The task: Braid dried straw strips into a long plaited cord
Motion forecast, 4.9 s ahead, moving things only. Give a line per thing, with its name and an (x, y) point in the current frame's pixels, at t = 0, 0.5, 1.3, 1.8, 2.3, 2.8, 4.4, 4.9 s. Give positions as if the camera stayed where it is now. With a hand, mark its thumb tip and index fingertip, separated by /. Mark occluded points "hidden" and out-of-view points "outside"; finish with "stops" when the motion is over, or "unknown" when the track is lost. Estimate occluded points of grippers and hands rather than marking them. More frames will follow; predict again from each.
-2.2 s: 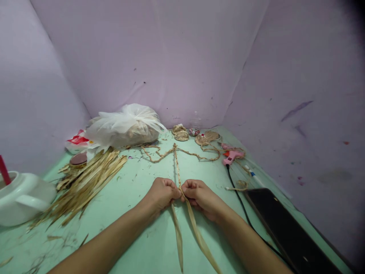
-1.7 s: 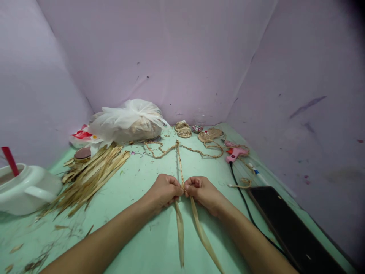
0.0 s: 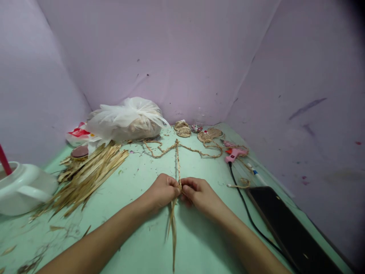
left hand: (180, 194)/(177, 196) (175, 193)/(174, 198) (178, 188)/(180, 189) (178, 193)/(175, 195) (178, 195)/(177, 198) (181, 196)/(176, 199) unknown
right hand: (182, 187)/(176, 190) (180, 188)/(181, 193) (178, 188)/(182, 193) (181, 191)/(178, 192) (186, 201)/(183, 207) (187, 192)/(186, 199) (177, 190)/(180, 194) (176, 189)/(180, 194)

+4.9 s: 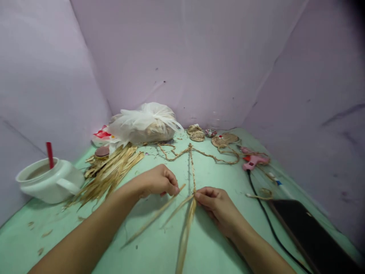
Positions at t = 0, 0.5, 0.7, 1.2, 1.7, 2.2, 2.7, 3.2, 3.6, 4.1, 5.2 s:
dried straw strip: (156, 215) (162, 230) (170, 239) (168, 240) (171, 236) (171, 233) (171, 235) (169, 235) hidden hidden hidden
left hand: (177, 192)/(175, 194) (192, 200)/(191, 202) (192, 200)/(190, 203) (197, 204)/(190, 201) (198, 200)/(196, 199) (196, 200)/(194, 203) (195, 206)/(197, 207) (195, 203)/(192, 207) (190, 201)/(190, 208) (205, 221)/(204, 222) (192, 208)/(191, 213)
right hand: (193, 194)/(196, 199) (194, 194)/(196, 198) (194, 194)/(196, 199) (196, 194)/(200, 199) (197, 192)/(199, 200) (200, 197)/(201, 203) (196, 217)/(193, 223) (191, 199)/(194, 204) (194, 199)/(196, 202) (197, 201)/(201, 203) (200, 216)/(197, 223)

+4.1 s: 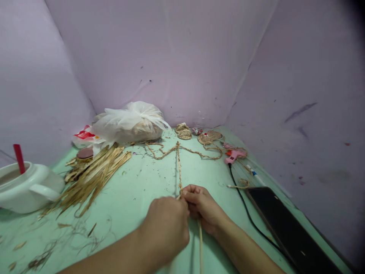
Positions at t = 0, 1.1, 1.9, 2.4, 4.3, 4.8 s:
braided straw cord: (180, 175) (180, 175) (179, 167) (180, 170) (184, 178) (180, 178)
left hand: (189, 212)/(188, 213) (178, 202)/(177, 207) (174, 200)/(177, 208) (182, 196)/(180, 205) (135, 167)/(138, 159) (180, 204)/(177, 207)
right hand: (182, 195)/(185, 196) (185, 209)/(182, 216) (176, 181)/(182, 187) (180, 189)/(180, 190) (184, 195)/(188, 197) (182, 202)/(183, 199)

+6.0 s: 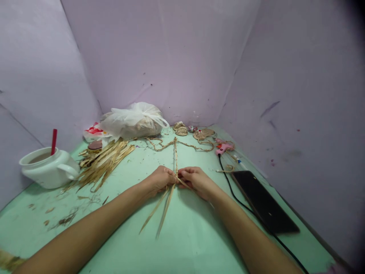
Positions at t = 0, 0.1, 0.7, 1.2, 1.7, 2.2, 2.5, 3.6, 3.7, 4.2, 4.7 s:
left hand: (178, 180)/(175, 182) (178, 181)/(175, 182) (178, 189)/(177, 193) (176, 177)/(177, 178) (176, 183)/(174, 184) (177, 185)/(173, 187) (176, 185)/(173, 185) (173, 188)/(172, 194) (175, 190)/(174, 195) (172, 174)/(172, 178) (174, 188)/(173, 189)
right hand: (181, 172)/(180, 175) (177, 177)/(178, 180) (178, 180)/(178, 181) (176, 176)/(179, 179) (177, 182)/(177, 181) (181, 183)/(181, 186) (180, 193)/(177, 199) (179, 184)/(180, 185) (178, 183)/(180, 184) (178, 182)/(180, 182) (179, 187)/(179, 187)

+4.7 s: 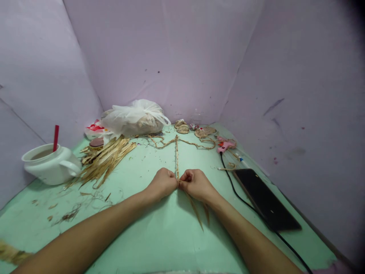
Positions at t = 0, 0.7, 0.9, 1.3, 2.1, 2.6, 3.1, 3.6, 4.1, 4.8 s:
left hand: (176, 185)/(175, 186) (179, 188)/(175, 187) (180, 185)/(174, 185) (178, 184)/(175, 187) (172, 207)/(173, 206) (182, 182)/(180, 187) (177, 187)/(174, 189) (178, 189)/(175, 190) (180, 186)/(176, 188) (177, 188)/(172, 190)
right hand: (180, 185)/(180, 184) (179, 194)/(180, 200) (183, 174)/(183, 182) (179, 181)/(180, 184) (177, 180)/(179, 184) (176, 182)/(179, 184) (185, 185)/(184, 187) (183, 194)/(181, 201) (182, 178)/(182, 179) (179, 184)/(182, 184)

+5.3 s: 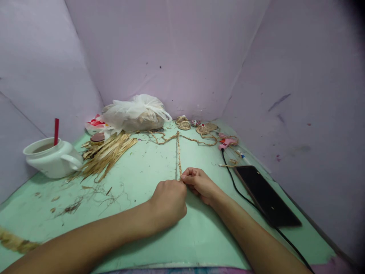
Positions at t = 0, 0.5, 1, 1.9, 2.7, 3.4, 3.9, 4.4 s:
left hand: (182, 195)/(180, 197) (180, 180)/(180, 185) (179, 184)/(175, 184) (178, 183)/(177, 185) (182, 192)/(177, 197) (167, 182)/(166, 184) (115, 138)/(116, 138) unknown
right hand: (180, 177)/(185, 179) (181, 182)/(182, 179) (185, 185)/(183, 188) (182, 182)/(183, 183) (180, 182)/(182, 182) (177, 182)/(181, 185) (175, 180)/(181, 186) (174, 181)/(181, 185)

